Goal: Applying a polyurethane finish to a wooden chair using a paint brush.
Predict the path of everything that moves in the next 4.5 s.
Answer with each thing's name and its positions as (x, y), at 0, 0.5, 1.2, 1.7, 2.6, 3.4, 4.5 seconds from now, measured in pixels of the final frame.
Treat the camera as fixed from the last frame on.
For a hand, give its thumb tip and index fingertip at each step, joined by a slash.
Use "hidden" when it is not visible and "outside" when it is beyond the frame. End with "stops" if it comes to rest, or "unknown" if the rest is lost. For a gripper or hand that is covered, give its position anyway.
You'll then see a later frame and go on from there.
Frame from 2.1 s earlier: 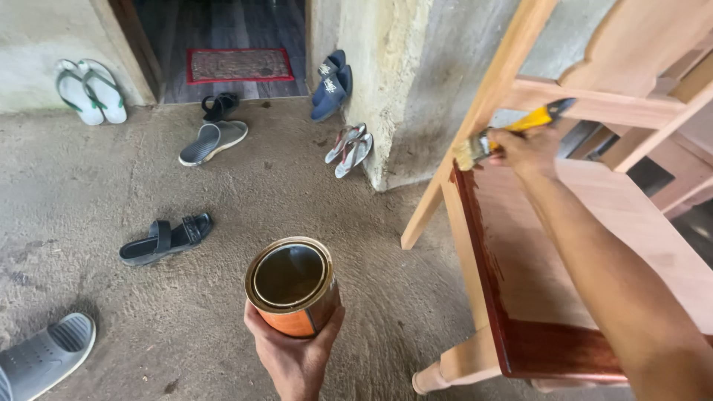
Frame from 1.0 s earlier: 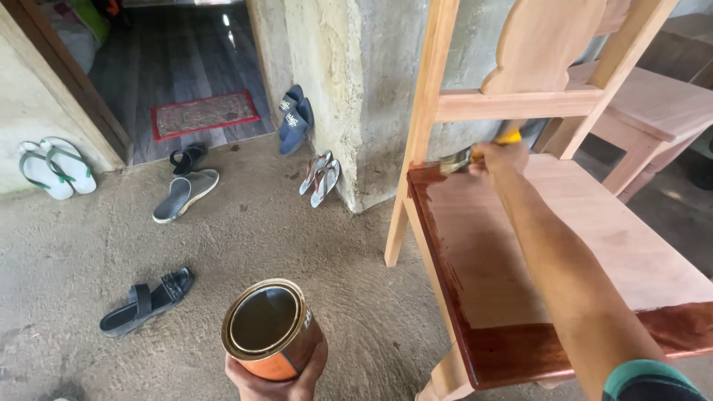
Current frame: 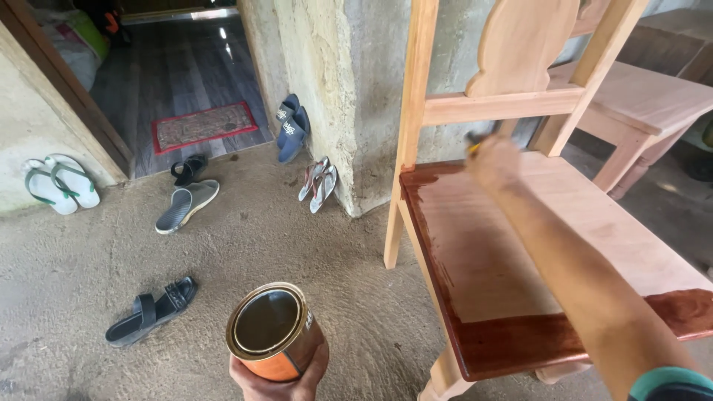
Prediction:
orange can of polyurethane: (274, 332) (278, 326) (262, 343) (299, 325) (367, 358) (352, 333) (317, 315)
yellow-handled paint brush: (481, 147) (478, 165) (492, 207) (499, 257) (379, 343) (366, 318) (517, 259)
left hand: (323, 344)/(245, 324) (327, 343)/(245, 331) (318, 361)/(231, 353) (347, 353)/(263, 330) (394, 374)/(325, 339) (381, 349)/(319, 324) (367, 339)/(281, 318)
right hand: (468, 152)/(480, 147) (464, 165)/(468, 163) (476, 215)/(477, 207) (490, 252)/(508, 252) (375, 377)/(378, 342) (378, 332)/(395, 323) (513, 260)/(509, 257)

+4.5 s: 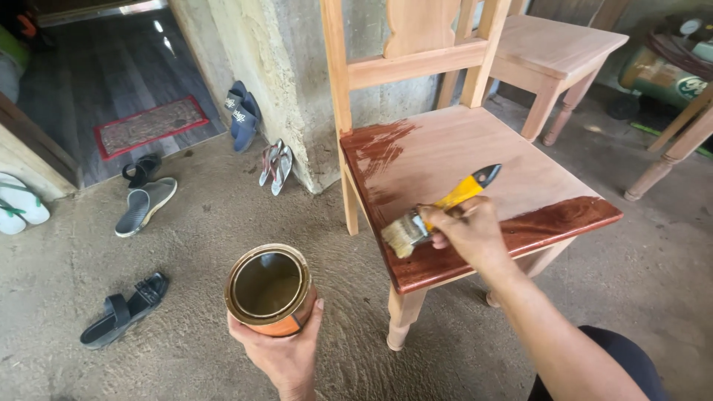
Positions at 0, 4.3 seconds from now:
orange can of polyurethane: (271, 290) (235, 308)
left hand: (321, 302)/(237, 298) (285, 331)/(238, 301)
right hand: (437, 210)/(435, 208) (469, 200)/(471, 199)

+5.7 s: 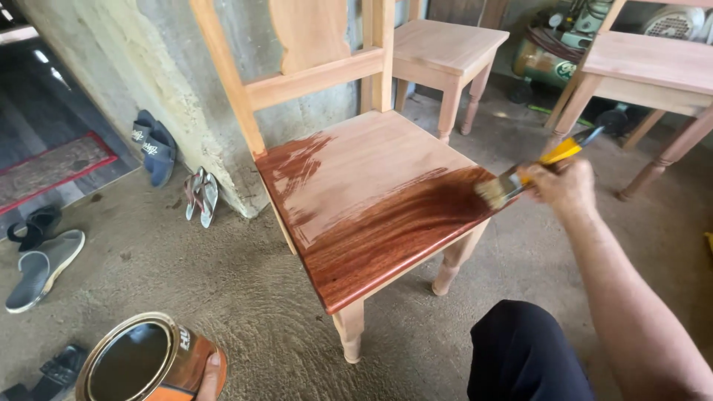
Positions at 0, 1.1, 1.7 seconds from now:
orange can of polyurethane: (149, 363) (168, 344) (168, 345)
yellow-handled paint brush: (539, 166) (361, 177) (351, 169)
left hand: (224, 351)/(177, 325) (226, 339)/(126, 369) (229, 341)/(132, 367)
right hand: (519, 173)/(524, 176) (343, 186)/(343, 186) (337, 179)/(339, 180)

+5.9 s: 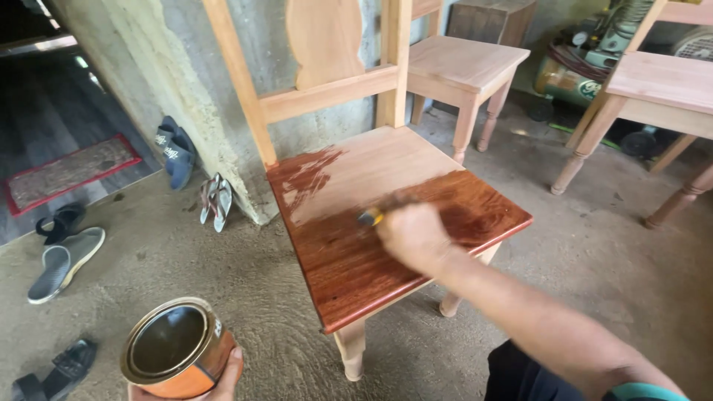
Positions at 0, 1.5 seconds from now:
orange can of polyurethane: (178, 349) (162, 359)
left hand: (235, 354)/(174, 321) (221, 359)/(121, 379)
right hand: (389, 211)/(390, 207) (373, 203)/(384, 202)

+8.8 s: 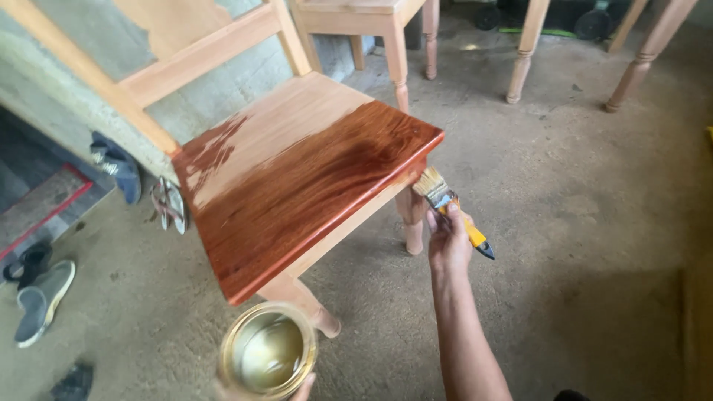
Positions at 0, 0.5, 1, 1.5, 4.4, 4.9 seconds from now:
orange can of polyurethane: hidden (359, 319) (394, 315) (410, 320) hidden hidden
yellow-handled paint brush: (455, 213) (468, 268) (411, 306) (433, 317) (449, 222) (375, 235)
right hand: (448, 204)/(449, 207) (451, 266)/(455, 261) (402, 316)/(401, 294) (436, 335)/(429, 325) (435, 212)/(437, 214) (376, 232)/(366, 228)

